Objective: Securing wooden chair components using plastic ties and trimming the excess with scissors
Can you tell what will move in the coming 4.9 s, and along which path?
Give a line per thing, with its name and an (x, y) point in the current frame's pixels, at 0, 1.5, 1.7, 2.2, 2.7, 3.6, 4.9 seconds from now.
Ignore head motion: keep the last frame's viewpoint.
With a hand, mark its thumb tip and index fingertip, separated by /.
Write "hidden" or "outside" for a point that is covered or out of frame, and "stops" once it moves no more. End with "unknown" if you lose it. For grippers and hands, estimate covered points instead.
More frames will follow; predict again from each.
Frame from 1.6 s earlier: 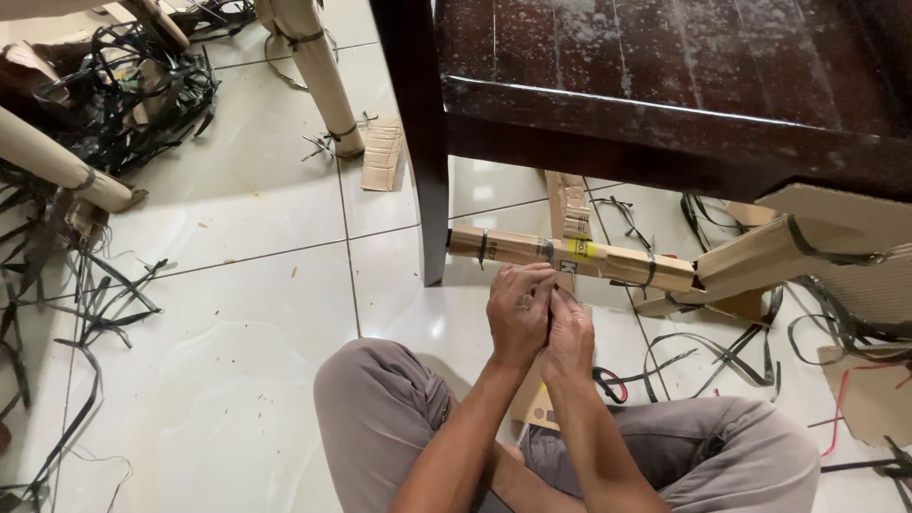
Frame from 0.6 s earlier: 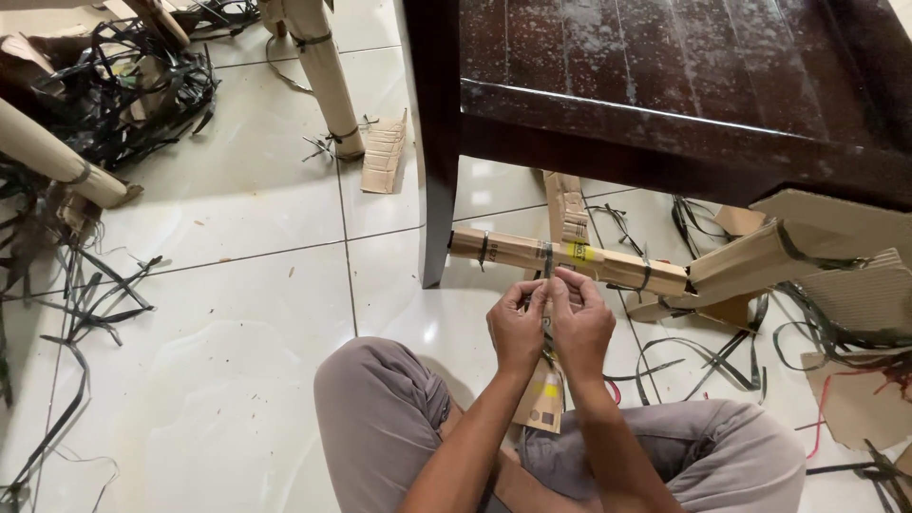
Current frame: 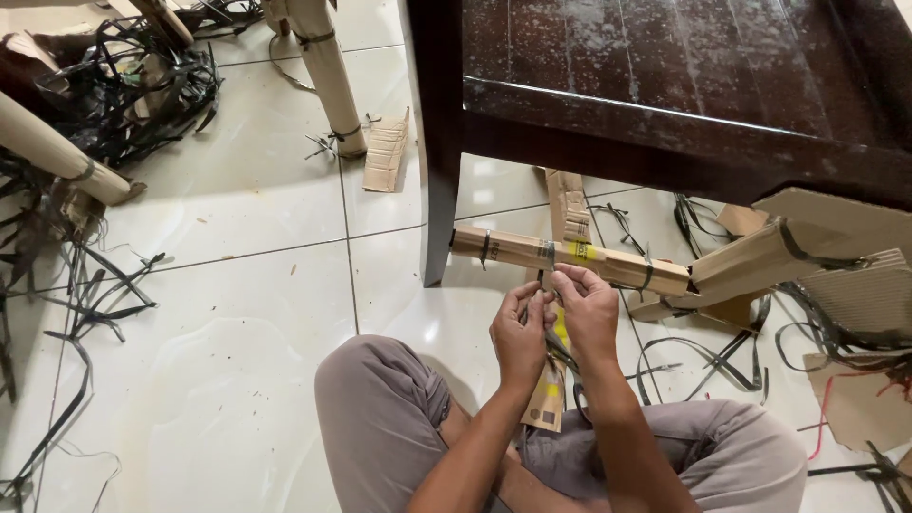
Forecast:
left hand: (537, 294)/(540, 287) (551, 279)/(552, 286) (548, 285)/(551, 290) (535, 287)/(533, 287) (534, 288)/(535, 292) (536, 290)/(534, 292) (549, 293)/(547, 306)
right hand: (555, 276)/(556, 265) (552, 308)/(546, 308) (550, 315)/(545, 313) (556, 310)/(547, 305) (554, 296)/(557, 288) (545, 288)/(549, 283) (567, 281)/(566, 290)

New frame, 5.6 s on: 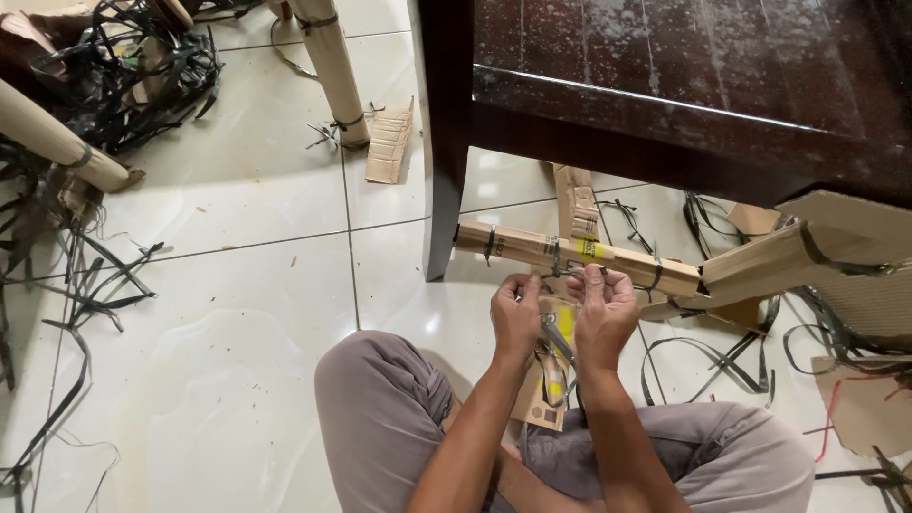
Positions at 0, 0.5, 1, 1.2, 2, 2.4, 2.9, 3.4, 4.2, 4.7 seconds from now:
black plastic tie: (556, 271) (556, 269) (560, 268) (560, 267) (572, 253) (564, 263) (563, 256) (562, 255) (553, 261) (555, 261)
left hand: (534, 275)/(540, 285) (542, 285)/(550, 295) (552, 304)/(559, 311) (554, 307)/(559, 315) (572, 254)/(569, 253) (565, 255)/(567, 247) (568, 244)/(568, 245) (567, 233)/(568, 243) (552, 272)/(552, 278) (561, 273)/(555, 271)
right hand: (593, 266)/(590, 273) (583, 236)/(584, 242) (570, 293)/(563, 291) (549, 284)/(547, 285) (559, 293)/(545, 285) (559, 297)/(553, 280) (554, 302)/(548, 298) (558, 305)/(548, 297) (569, 279)/(565, 267) (549, 279)/(552, 273)

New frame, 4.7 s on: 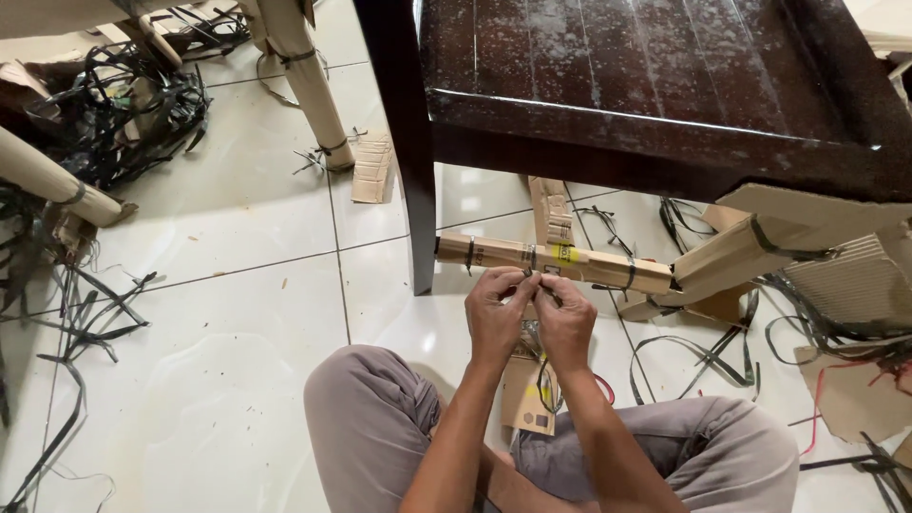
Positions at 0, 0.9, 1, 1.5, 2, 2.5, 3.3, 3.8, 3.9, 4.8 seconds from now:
left hand: (536, 277)/(531, 276) (528, 278)/(533, 270) (528, 277)/(532, 270) (528, 276)/(536, 268) (524, 277)/(535, 265) (530, 277)/(531, 276) (522, 273)/(523, 270) (537, 278)/(527, 264) (539, 274)/(534, 268) (535, 260)/(534, 254)
right hand: (528, 283)/(530, 278) (538, 272)/(546, 266) (536, 272)/(541, 267) (537, 276)/(536, 265) (542, 279)/(537, 273) (537, 278)/(535, 276) (538, 285)/(534, 280) (542, 290)/(534, 280) (540, 290)/(532, 279) (543, 309)/(538, 306)

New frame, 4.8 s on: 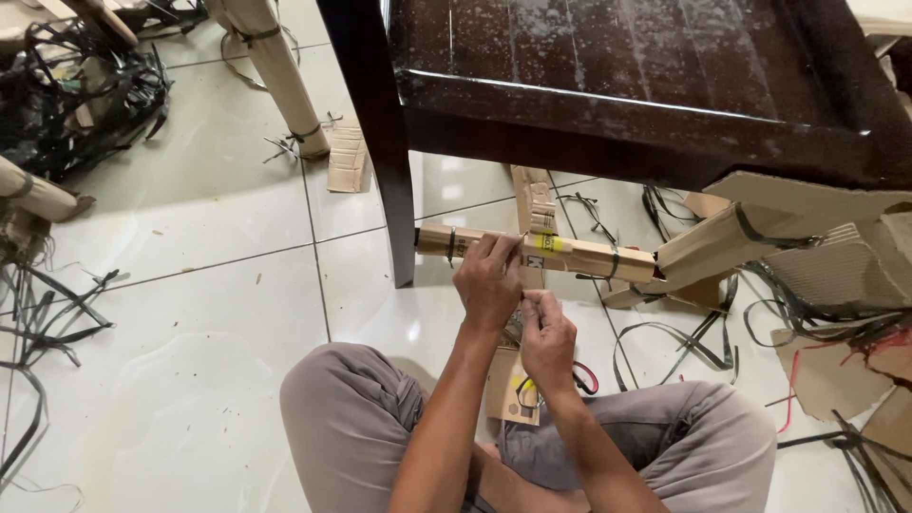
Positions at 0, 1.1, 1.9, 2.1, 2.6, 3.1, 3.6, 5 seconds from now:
scissors with red and black handles: (579, 375) (579, 375) (552, 354) (556, 353) (552, 355) (568, 352) (585, 363) (566, 336)
left hand: (520, 251)/(519, 246) (522, 267)/(533, 273) (518, 269)/(530, 275) (516, 269)/(529, 276) (516, 273)/(522, 275) (513, 274)/(518, 281) (512, 277)/(516, 285) (505, 283)/(511, 287)
right hand: (528, 302)/(523, 298) (526, 328)/(513, 325) (561, 388)/(564, 369) (560, 380)/(560, 357) (561, 391)/(568, 363) (568, 381)/(571, 358) (570, 386)/(560, 362) (560, 354)/(555, 333)

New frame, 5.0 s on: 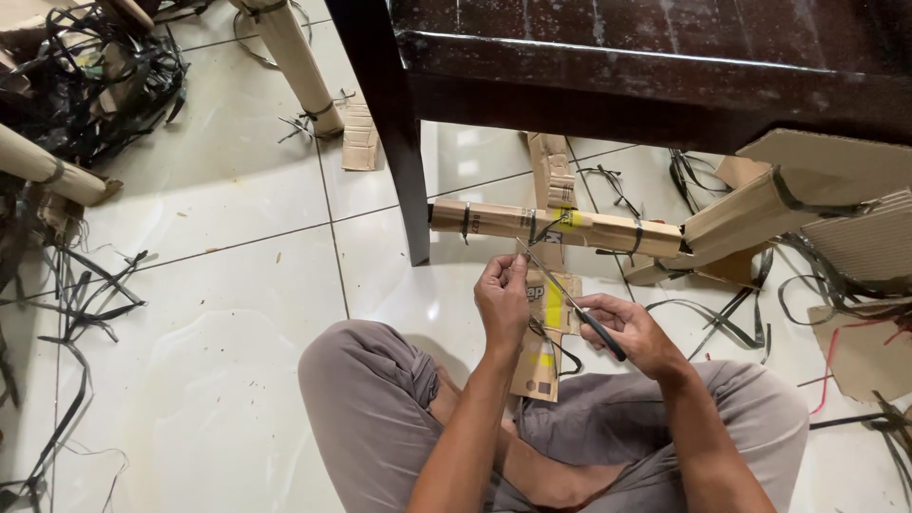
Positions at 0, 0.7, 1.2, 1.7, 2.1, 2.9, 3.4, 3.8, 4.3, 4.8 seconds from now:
scissors with red and black handles: (580, 311) (585, 316) (572, 338) (596, 353) stops
black plastic tie: hidden (526, 313) (546, 305) (573, 309) (568, 290) (584, 270) (587, 262) (590, 255) (594, 242) (598, 243)
left hand: (521, 259)/(527, 263) (514, 259)/(520, 262) (545, 273)/(547, 277) (581, 283)/(575, 281) (576, 287)/(572, 287) (586, 249)/(587, 247) (581, 252)/(587, 259) (586, 238)/(588, 236) (589, 263)/(597, 263) (585, 257)/(589, 254)
right hand: (578, 331)/(573, 310) (596, 344)/(585, 323) (588, 360)/(583, 339) (564, 332)/(561, 321) (574, 317)/(576, 310) (594, 205)/(595, 211) (591, 201)/(591, 213) (595, 205)/(588, 209) (618, 198)/(611, 199) (604, 251)/(608, 248)

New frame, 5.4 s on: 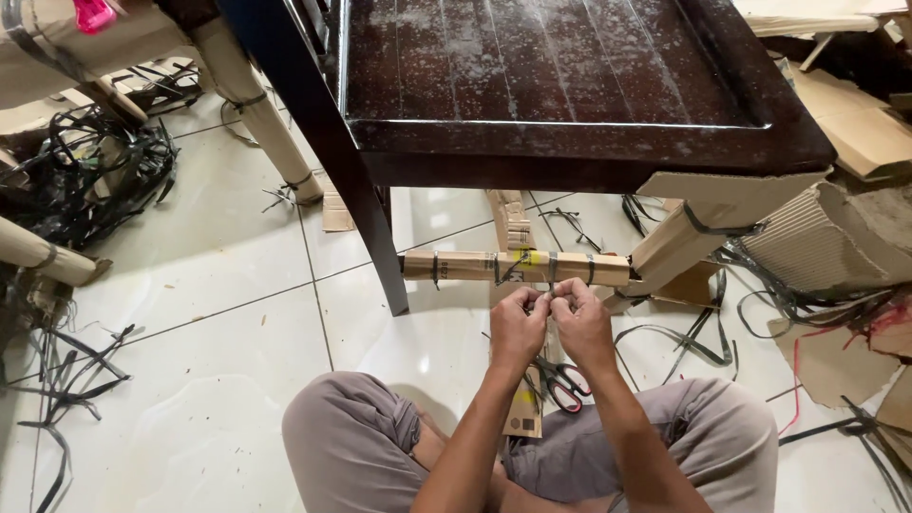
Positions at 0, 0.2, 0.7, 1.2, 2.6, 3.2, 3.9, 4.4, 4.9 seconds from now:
left hand: (547, 296)/(549, 301) (546, 291)/(553, 295) (550, 287)/(555, 293) (550, 284)/(551, 294) (547, 289)/(549, 301) (541, 279)/(547, 283) (547, 279)/(544, 280) (545, 284)/(548, 285) (550, 293)/(550, 283)

